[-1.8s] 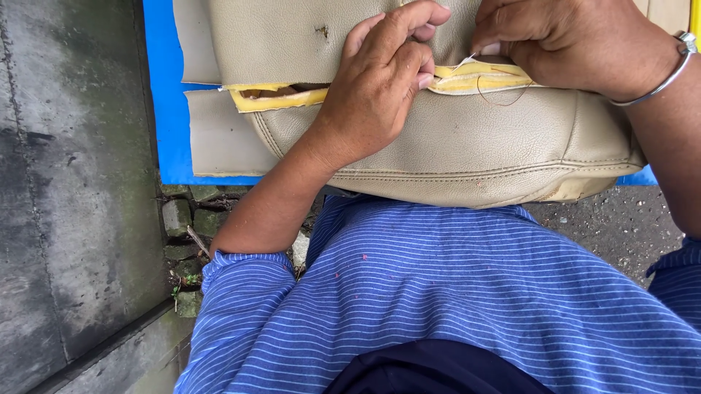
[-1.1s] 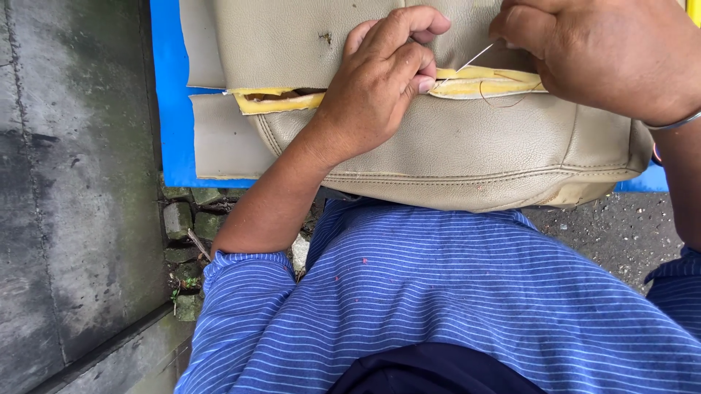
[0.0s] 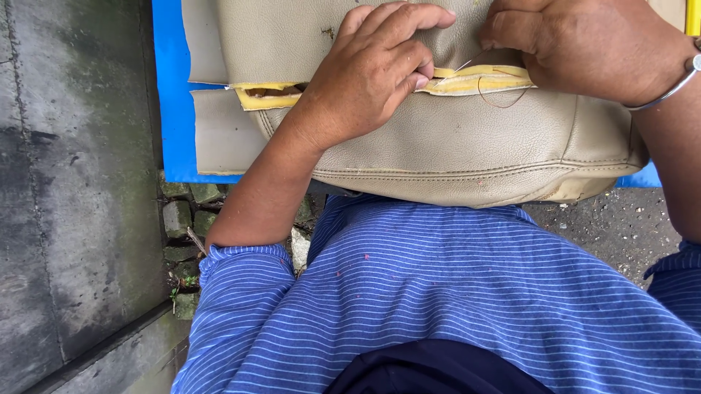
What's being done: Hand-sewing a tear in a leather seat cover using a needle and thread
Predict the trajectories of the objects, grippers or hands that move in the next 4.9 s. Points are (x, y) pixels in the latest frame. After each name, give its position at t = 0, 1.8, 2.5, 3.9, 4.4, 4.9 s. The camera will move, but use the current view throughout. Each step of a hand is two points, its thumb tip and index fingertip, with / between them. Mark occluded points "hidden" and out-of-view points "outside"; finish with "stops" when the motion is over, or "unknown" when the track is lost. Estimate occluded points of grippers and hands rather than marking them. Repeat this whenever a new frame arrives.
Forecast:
left hand: (424, 76)/(424, 77) (429, 78)/(432, 83) (399, 78)/(406, 67) (428, 62)/(437, 62) (399, 8)/(412, 16) (349, 58)/(307, 2)
right hand: (529, 42)/(491, 41) (494, 4)/outside (431, 86)/(415, 73) unknown

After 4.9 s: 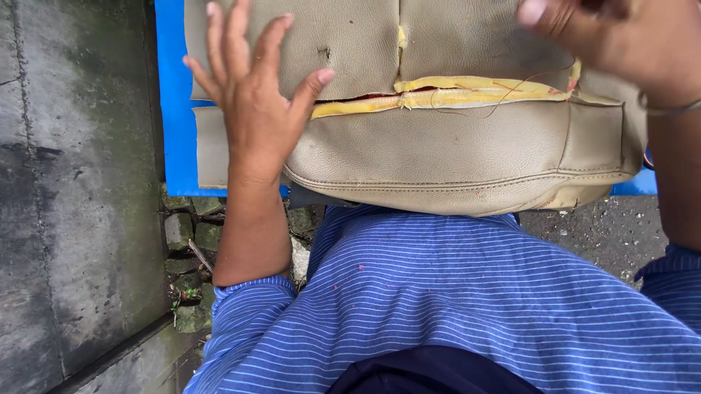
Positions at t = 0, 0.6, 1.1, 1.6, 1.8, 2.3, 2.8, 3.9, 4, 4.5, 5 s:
sewing needle with thread: hidden (441, 74) (436, 90) (423, 94) (422, 94) (426, 88) (431, 83) (416, 92) (413, 93) (412, 87) (403, 95)
beige leather seat cover: (418, 112) (414, 116) (412, 115) (412, 118) (412, 118) (414, 118) (411, 117) (414, 119) (413, 119) (427, 84) (422, 94)
left hand: (338, 76)/(298, 25) (401, 114)/(394, 68) (406, 88)/(400, 87) (400, 89)/(397, 91) (400, 89)/(396, 90) (398, 85)/(398, 85) (386, 99)/(377, 98) (381, 96)/(380, 101) (382, 95)/(380, 100) (382, 90)/(383, 93) (375, 78)/(384, 79)
right hand: (499, 61)/(497, 29) (471, 76)/(451, 47) (476, 68)/(465, 72) (450, 70)/(459, 86) (455, 72)/(458, 87) (465, 68)/(437, 79) (470, 66)/(435, 77) (458, 68)/(418, 88) (443, 73)/(415, 89) (438, 86)/(403, 86) (419, 87)/(408, 90)

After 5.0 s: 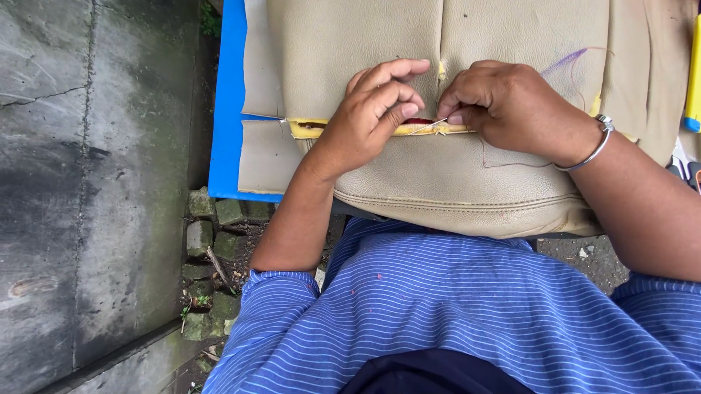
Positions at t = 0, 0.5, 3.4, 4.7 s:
sewing needle with thread: (435, 123) (437, 122) (425, 103) hidden
beige leather seat cover: (455, 120) (452, 133) (444, 136) (449, 140)
left hand: (413, 105)/(420, 107) (411, 129)/(404, 132) (380, 117)/(371, 101) (392, 96)/(398, 92)
right hand: (450, 117)/(439, 118) (448, 118)/(441, 115) (436, 102)/(449, 83) (466, 104)/(459, 98)

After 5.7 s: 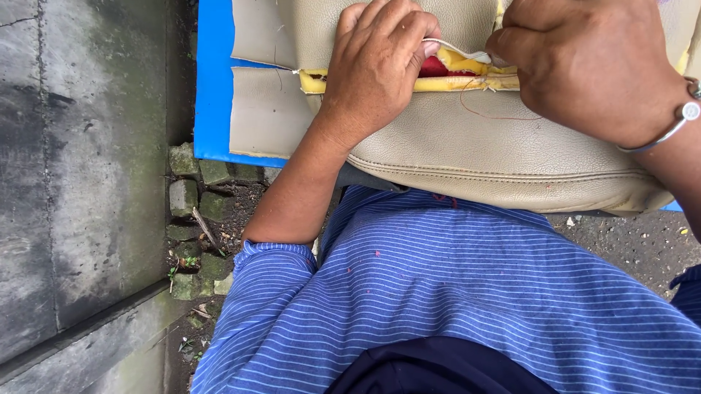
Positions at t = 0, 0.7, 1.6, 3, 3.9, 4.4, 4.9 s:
left hand: (430, 43)/(432, 38) (440, 61)/(444, 44) (453, 45)/(456, 45) (444, 33)/(450, 39) (452, 37)/(454, 32) (429, 84)/(424, 70) (432, 66)/(432, 73)
right hand: (530, 43)/(499, 50) (537, 33)/(499, 43) (520, 42)/(526, 60) (529, 52)/(474, 45) (497, 46)/(477, 45) (498, 49)/(485, 51) (496, 59)/(469, 56)

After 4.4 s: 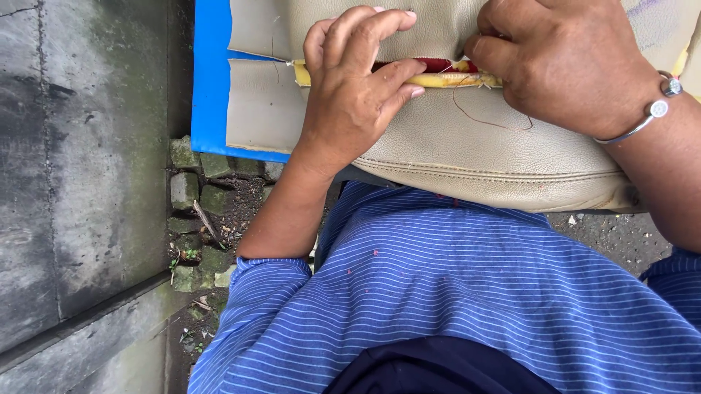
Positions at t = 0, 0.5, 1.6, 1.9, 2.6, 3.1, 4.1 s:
left hand: (425, 82)/(419, 68) (427, 64)/(427, 71) (412, 72)/(413, 75) (428, 59)/(423, 66) (441, 52)/(433, 59) (447, 51)/(438, 54) (434, 46)/(439, 54)
right hand: (495, 47)/(482, 49) (493, 57)/(466, 54) (497, 49)/(480, 51) (486, 45)/(462, 52) (522, 47)/(493, 37) (509, 44)/(474, 56) (428, 81)/(436, 90)

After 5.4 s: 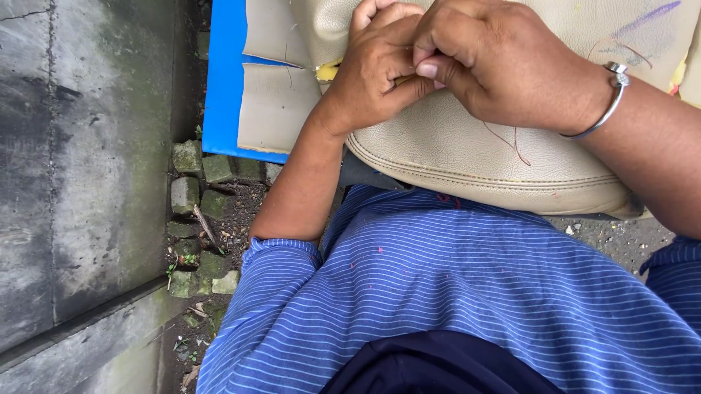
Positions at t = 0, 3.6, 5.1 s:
beige leather seat cover: (493, 109) (518, 90) (499, 84)
left hand: (453, 84)/(437, 75) (481, 41)/outside (403, 48)/(420, 35)
right hand: (423, 62)/(428, 60) (505, 57)/(500, 11) (505, 63)/(453, 34)

